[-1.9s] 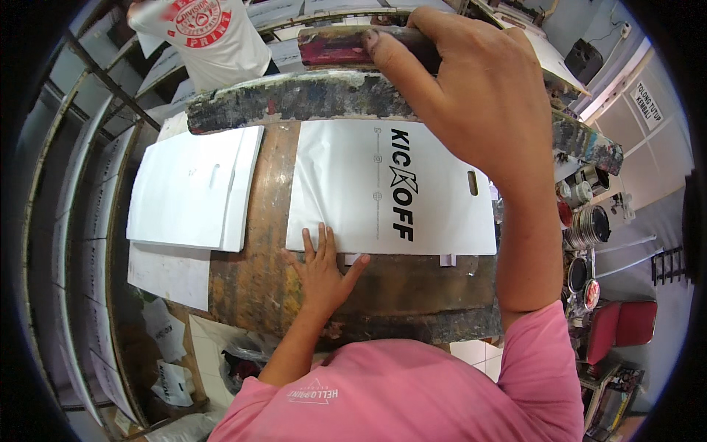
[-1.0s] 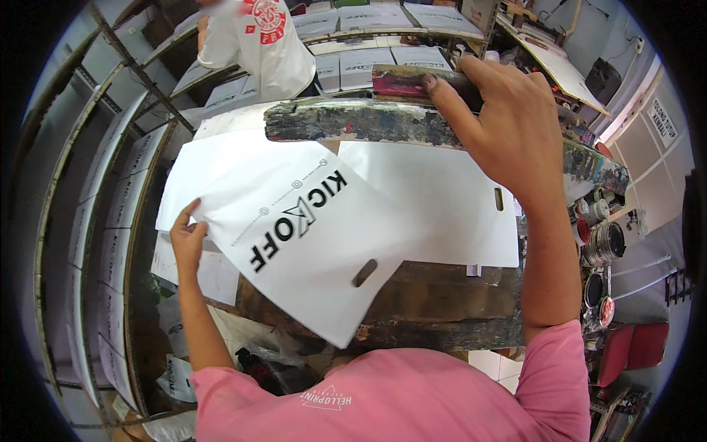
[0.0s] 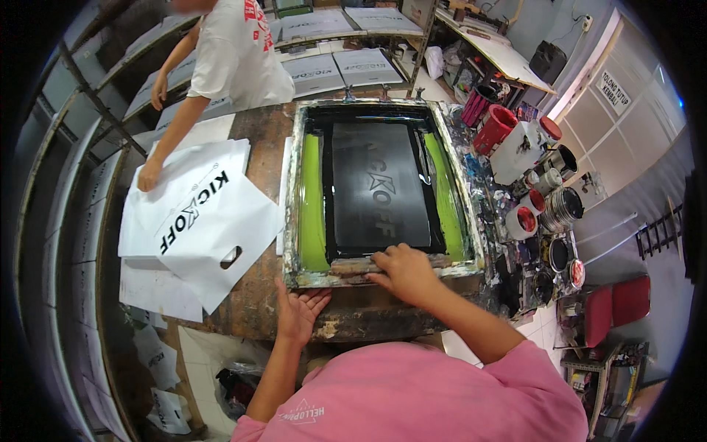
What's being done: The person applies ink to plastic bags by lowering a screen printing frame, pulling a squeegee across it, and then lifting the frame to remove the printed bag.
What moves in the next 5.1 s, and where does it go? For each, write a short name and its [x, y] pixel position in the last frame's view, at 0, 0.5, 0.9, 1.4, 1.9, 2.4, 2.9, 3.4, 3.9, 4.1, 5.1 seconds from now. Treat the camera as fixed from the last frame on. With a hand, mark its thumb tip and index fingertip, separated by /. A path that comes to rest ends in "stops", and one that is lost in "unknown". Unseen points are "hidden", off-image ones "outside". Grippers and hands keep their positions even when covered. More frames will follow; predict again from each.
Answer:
screen printing frame: [381, 190] [374, 191] [377, 183] [391, 173] [379, 119] [378, 75] [365, 93] [385, 125] [377, 187] [376, 188] [383, 193]
wooden squeegee: [389, 264] [373, 162] [379, 165] [408, 208] [400, 85] [392, 43] [393, 55] [414, 95] [387, 175] [380, 130] [387, 249]
white plastic bag: [372, 195] [372, 195] [372, 195] [372, 195] [372, 195] [379, 175] [281, 212] [201, 197] stops
left hand: [273, 278]/[308, 277] [274, 297]/[307, 289] [270, 299]/[310, 285] [215, 289]/[275, 246] [342, 266]/[302, 237] [325, 196]/[311, 176] [183, 241]/[172, 213] [252, 228]/[248, 185] [274, 282]/[301, 275] [277, 286]/[301, 279] [276, 276]/[300, 269]
right hand: [369, 279]/[381, 263] [356, 173]/[363, 159] [356, 169]/[372, 163] [373, 220]/[392, 203] [366, 86]/[400, 83] [367, 43]/[404, 46] [366, 56]/[400, 45] [370, 93]/[399, 48] [377, 184]/[372, 168] [367, 138]/[364, 125] [366, 259]/[379, 244]

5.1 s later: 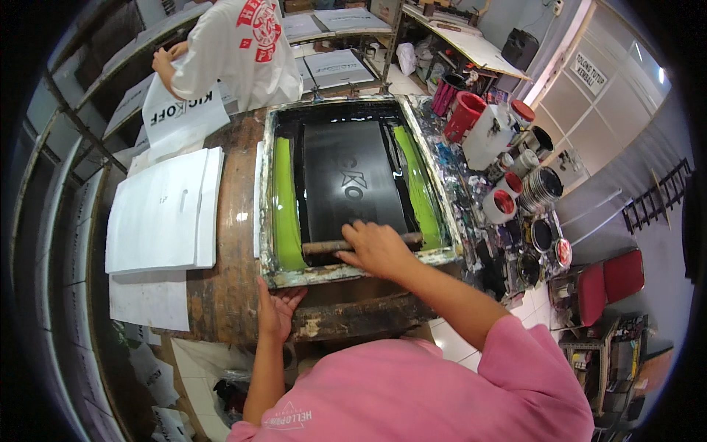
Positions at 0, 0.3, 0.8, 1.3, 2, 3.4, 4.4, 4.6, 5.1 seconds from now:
screen printing frame: [353, 188] [356, 187] [336, 127] [326, 71] [322, 92] [344, 185] [348, 147] [340, 124] [325, 65]
wooden squeegee: [362, 243] [366, 246] [353, 90] [332, 37] [339, 54] [337, 140] [369, 135] [362, 88] [338, 31]
white plastic bag: [337, 191] [337, 191] [337, 191] [342, 173] [217, 229] [189, 178] [189, 178] [189, 178] hidden
white plastic bag: hidden hidden hidden hidden [342, 192] [342, 192] [342, 192] [342, 192] [342, 177]
left hand: [256, 279]/[280, 270] [245, 278]/[275, 269] [317, 258]/[278, 232] [305, 205]/[282, 189] [133, 246]/[123, 224] [252, 298]/[281, 289] [260, 256]/[261, 209] [314, 266]/[280, 241] [303, 204]/[283, 193]
right hand: [341, 255]/[354, 239] [343, 260]/[353, 243] [315, 95]/[348, 85] [318, 30]/[352, 53] [315, 56]/[346, 49] [320, 150]/[327, 139] [334, 141]/[356, 126] [327, 90]/[354, 77] [322, 25]/[362, 46]

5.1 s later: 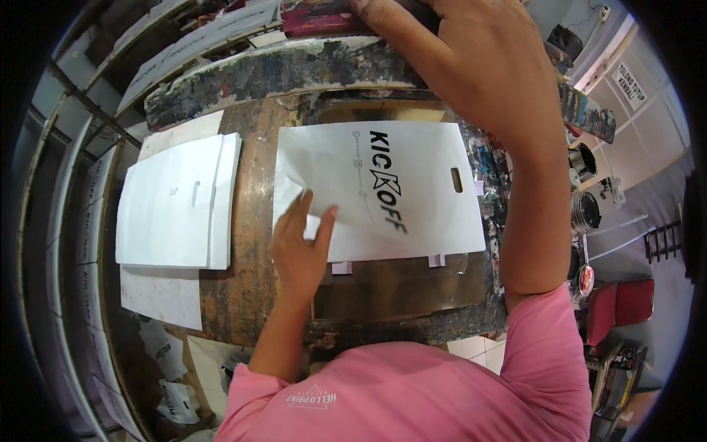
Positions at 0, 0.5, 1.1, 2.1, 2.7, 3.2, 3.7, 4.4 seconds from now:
screen printing frame: [376, 66] [345, 91] [355, 158] [374, 192] [385, 194] [369, 187] [353, 101] [353, 76]
wooden squeegee: [398, 18] [400, 33] [419, 135] [363, 142] [390, 252] [399, 193] [368, 48] [370, 25]
white plastic bag: [378, 190] [281, 217] [197, 221] [197, 221] [197, 221] [197, 221] hidden hidden
white plastic bag: hidden [343, 288] [343, 288] [343, 288] [343, 288] [343, 288] [343, 288] [293, 200]
left hand: [330, 215]/[307, 199] [194, 254]/[171, 228] [262, 270]/[259, 206] [273, 294]/[305, 288] [272, 284]/[307, 275] [285, 289]/[290, 241] [342, 266]/[300, 236] [187, 218]/[176, 206]
right hand: [376, 7]/[430, 43] [375, 33]/[415, 33] [390, 134]/[418, 58] [342, 154]/[350, 140] [363, 265]/[377, 247] [372, 199]/[392, 173] [343, 45]/[389, 37] [368, 18]/[412, 53]

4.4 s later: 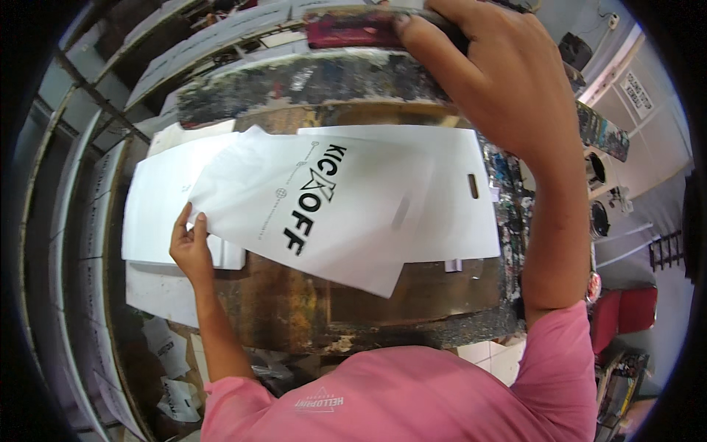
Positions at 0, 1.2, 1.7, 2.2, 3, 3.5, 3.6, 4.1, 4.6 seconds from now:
screen printing frame: [398, 80] [397, 194] [391, 189] [391, 199] [416, 125] [420, 70] [418, 69] [429, 117] [401, 197]
wooden squeegee: [418, 30] [405, 271] [385, 131] [420, 270] [436, 72] [434, 23] [433, 21] [451, 70] [415, 247]
white plastic bag: [315, 201] [240, 94] [240, 94] [240, 94] hidden hidden hidden hidden hidden
white plastic bag: [447, 197] [447, 197] [447, 197] [447, 197] [447, 197] [414, 175] [384, 182] [233, 206] [209, 111]
left hand: [200, 215]/[188, 203] [286, 295]/[323, 289] [290, 301]/[322, 291] [294, 296]/[328, 287] [358, 278]/[315, 248] [307, 220]/[294, 200] [278, 228]/[260, 207] [155, 223]/[138, 208] [262, 294]/[301, 273]
right hand: [419, 23]/[453, 61] [388, 285]/[392, 264] [366, 139]/[377, 129] [399, 278]/[407, 259] [407, 70]/[443, 65] outside/[457, 42] [408, 6]/[441, 20] [409, 58]/[446, 57] [409, 248]/[398, 223]

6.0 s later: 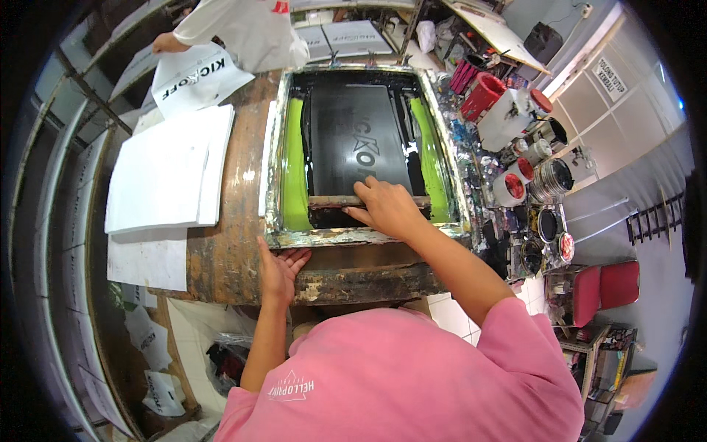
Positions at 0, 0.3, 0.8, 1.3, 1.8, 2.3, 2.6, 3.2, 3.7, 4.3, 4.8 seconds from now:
screen printing frame: [362, 152] [362, 144] [356, 93] [339, 34] [333, 48] [347, 79] [349, 143] [358, 147] [359, 143] [373, 93] [363, 36]
wooden squeegee: [369, 202] [374, 196] [370, 59] [348, 2] [356, 13] [375, 55] [375, 209] [358, 125] [374, 184] [394, 68] [373, 2]
white plastic bag: [353, 119] [353, 119] [353, 119] [350, 121] [255, 192] [181, 167] [181, 167] [181, 167] [181, 167] [181, 167] hidden
left hand: [257, 238]/[285, 235] [235, 236]/[268, 221] [322, 228]/[282, 201] [288, 165]/[280, 147] [161, 206]/[151, 187] [230, 175]/[232, 146] [245, 233]/[292, 226] [258, 255]/[291, 253] [258, 250]/[291, 242] [300, 207]/[274, 174] [328, 230]/[285, 203]
right hand: [352, 215]/[362, 198] [354, 209]/[368, 192] [356, 62]/[374, 51] outside/[382, 17] [362, 12]/[379, 8] [364, 62]/[380, 18] [367, 226]/[370, 205] [344, 133]/[350, 123] [355, 188]/[366, 178] [356, 65]/[383, 61] outside

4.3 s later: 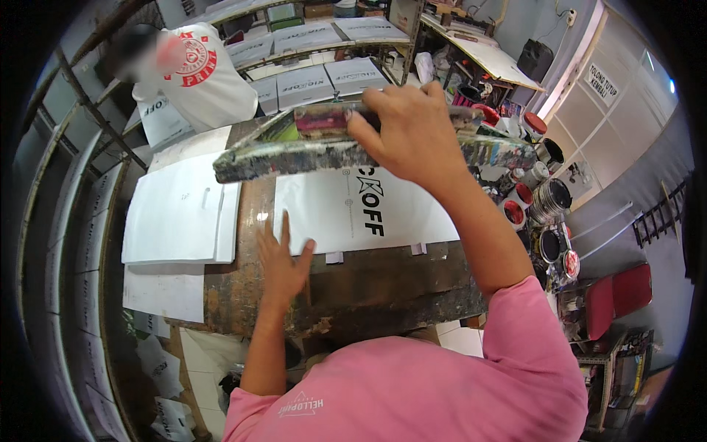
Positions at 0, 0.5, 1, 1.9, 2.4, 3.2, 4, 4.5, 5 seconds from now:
screen printing frame: [370, 144] [357, 91] [361, 90] [347, 94] [375, 143] [363, 189] [366, 190] [358, 171] [345, 109]
wooden squeegee: [387, 119] [364, 58] [365, 58] [367, 60] [387, 119] [364, 130] [379, 243] [381, 172] [352, 75]
white plastic bag: [365, 208] [365, 208] [365, 208] [251, 233] [213, 229] stops
white plastic bag: hidden hidden hidden [371, 199] [371, 199] [371, 199] [371, 199] [371, 199] [357, 190]
left hand: [311, 247]/[286, 216] [338, 267]/[297, 243] [338, 256]/[300, 234] [167, 243]/[162, 224] [231, 229]/[255, 194] [281, 285]/[308, 285] [286, 274]/[312, 275] [272, 254]/[285, 226] [334, 241]/[302, 220]
right hand: [353, 120]/[377, 113] [345, 54]/[370, 53] [349, 49]/[376, 60] [354, 56]/[375, 54] [354, 122]/[374, 98] [349, 137]/[354, 128] [362, 256]/[374, 241] [362, 183]/[374, 163] [346, 70]/[364, 67]

